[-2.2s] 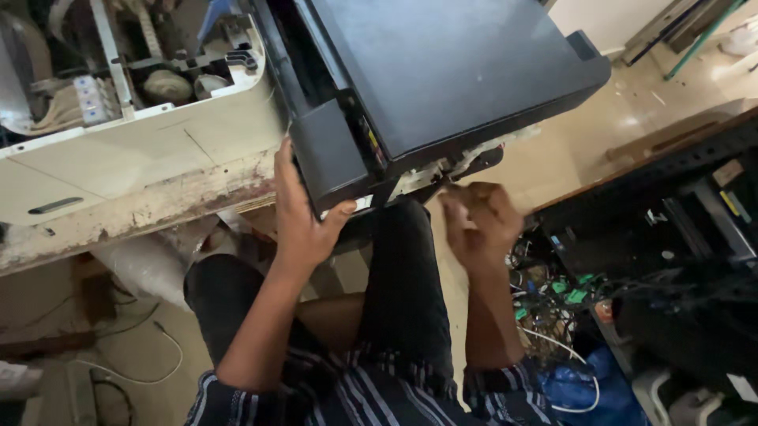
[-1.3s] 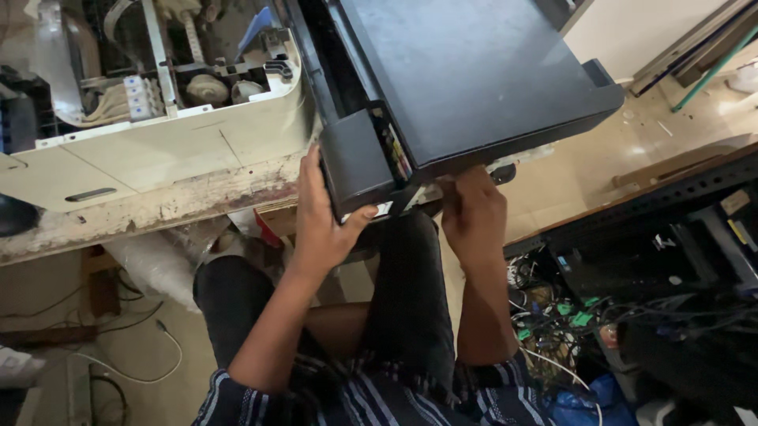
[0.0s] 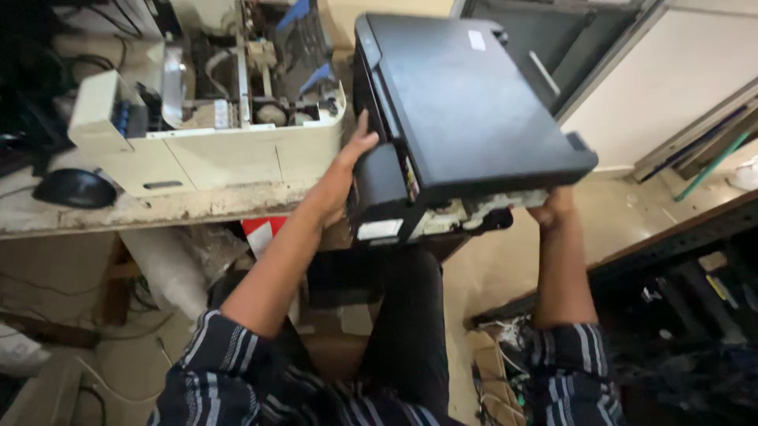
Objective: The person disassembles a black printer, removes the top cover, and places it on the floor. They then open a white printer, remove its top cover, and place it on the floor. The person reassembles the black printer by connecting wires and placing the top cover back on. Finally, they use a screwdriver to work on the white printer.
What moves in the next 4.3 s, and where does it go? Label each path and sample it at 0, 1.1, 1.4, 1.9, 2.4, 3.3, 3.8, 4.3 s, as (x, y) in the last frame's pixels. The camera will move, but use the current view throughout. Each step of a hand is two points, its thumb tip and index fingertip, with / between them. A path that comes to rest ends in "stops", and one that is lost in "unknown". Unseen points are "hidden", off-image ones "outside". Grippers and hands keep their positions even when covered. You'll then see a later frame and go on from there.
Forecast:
black printer: (462, 118) (475, 228) (149, 287) outside outside outside outside outside
left hand: (371, 136)/(376, 126) (346, 229)/(324, 138) outside outside outside outside outside outside
right hand: (558, 152)/(528, 142) (652, 237)/(609, 201) (473, 208)/(421, 188) (150, 346)/(108, 369) (182, 383)/(188, 399) (183, 354)/(198, 342) (195, 363)/(210, 355) (206, 387)/(222, 382)

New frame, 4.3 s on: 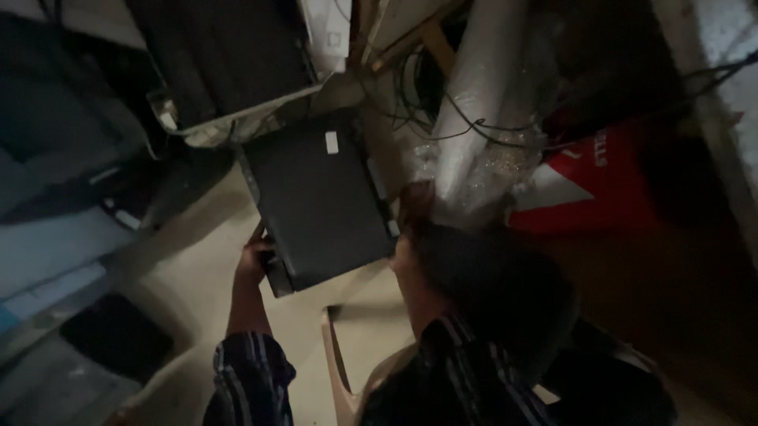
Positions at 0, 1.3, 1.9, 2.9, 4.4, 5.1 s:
black printer: (320, 204) (324, 219) stops
left hand: (278, 236)/(273, 200) (347, 222)/(335, 198) outside outside outside outside
right hand: (382, 209)/(386, 210) outside outside outside outside outside

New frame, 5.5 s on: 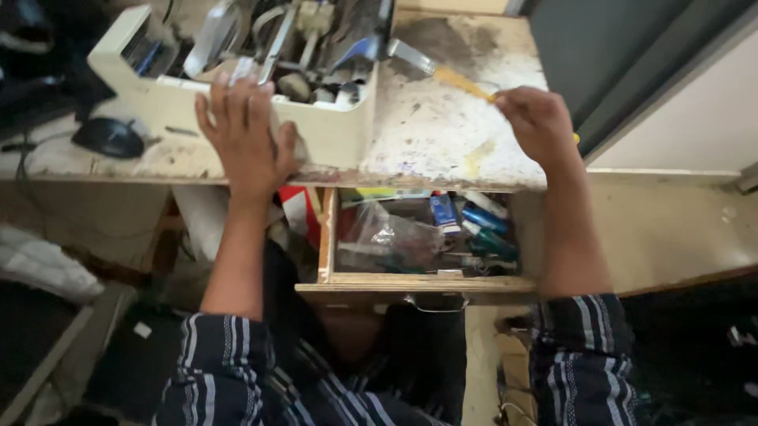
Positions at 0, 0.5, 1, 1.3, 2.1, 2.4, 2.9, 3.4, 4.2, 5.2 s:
long yellow screwdriver: (486, 95) (471, 131) (466, 137) (471, 129) (471, 128) (470, 137) stops
right hand: (498, 102)/(497, 99) (485, 134)/(481, 132) (480, 139)/(476, 138) (481, 132)/(485, 127) (480, 130)/(481, 127) (477, 135)/(477, 143) stops

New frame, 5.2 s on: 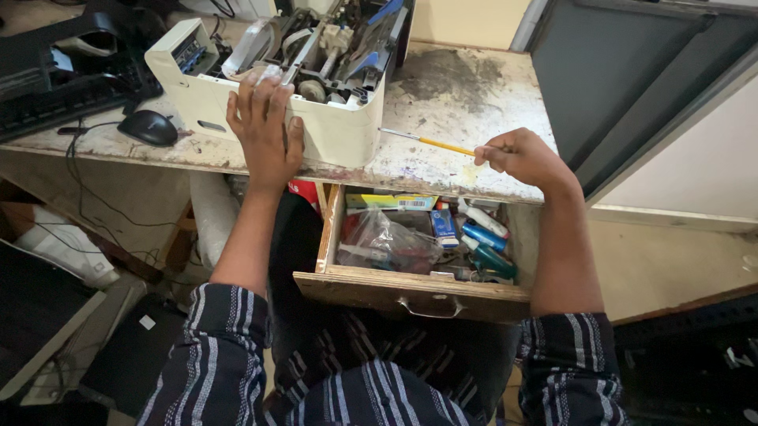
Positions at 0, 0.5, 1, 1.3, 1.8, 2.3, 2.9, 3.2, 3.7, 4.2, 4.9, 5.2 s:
long yellow screwdriver: (471, 153) (475, 150) (478, 148) (474, 148) (474, 158) (478, 147) (481, 143) (485, 145) (483, 155) (508, 137) (481, 157) (482, 149)
left hand: (301, 118)/(289, 87) (301, 118)/(290, 86) (300, 118)/(289, 88) (300, 119)/(289, 87) (300, 120)/(289, 86) (301, 120)/(289, 86) (374, 132)/(375, 126) (382, 128)/(377, 134) (383, 127)/(379, 119) (386, 128)/(384, 120) (102, 129)/(96, 127) (133, 95)/(126, 85)
right hand: (479, 153)/(482, 163) (479, 152)/(480, 156) (475, 158)/(488, 149) (474, 157)/(477, 152) (470, 169)/(471, 157) (471, 154)/(472, 139) (470, 152)/(470, 137) (473, 149)/(467, 137) (469, 149)/(458, 133) (496, 140)/(490, 136) (476, 164)/(468, 160) (481, 154)/(471, 149)

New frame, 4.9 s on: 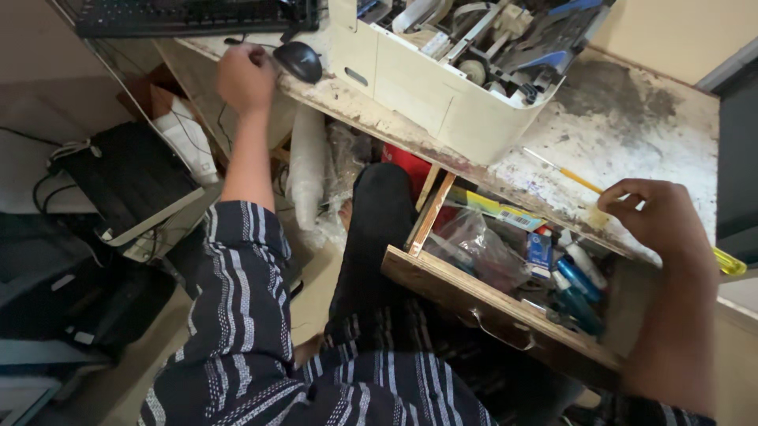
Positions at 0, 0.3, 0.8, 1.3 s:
white printer with exposed mechanism: (462, 57) (462, 57) (475, 54) (484, 66)
long yellow screwdriver: (628, 204) (632, 196) (646, 190) (656, 204)
left hand: (262, 50)/(258, 46) (301, 26)/(299, 14) (379, 39)/(340, 16) (369, 43)/(365, 30)
right hand: (610, 207)/(603, 199) (620, 198)/(611, 189) (620, 184)/(616, 176) (498, 139)/(611, 94)

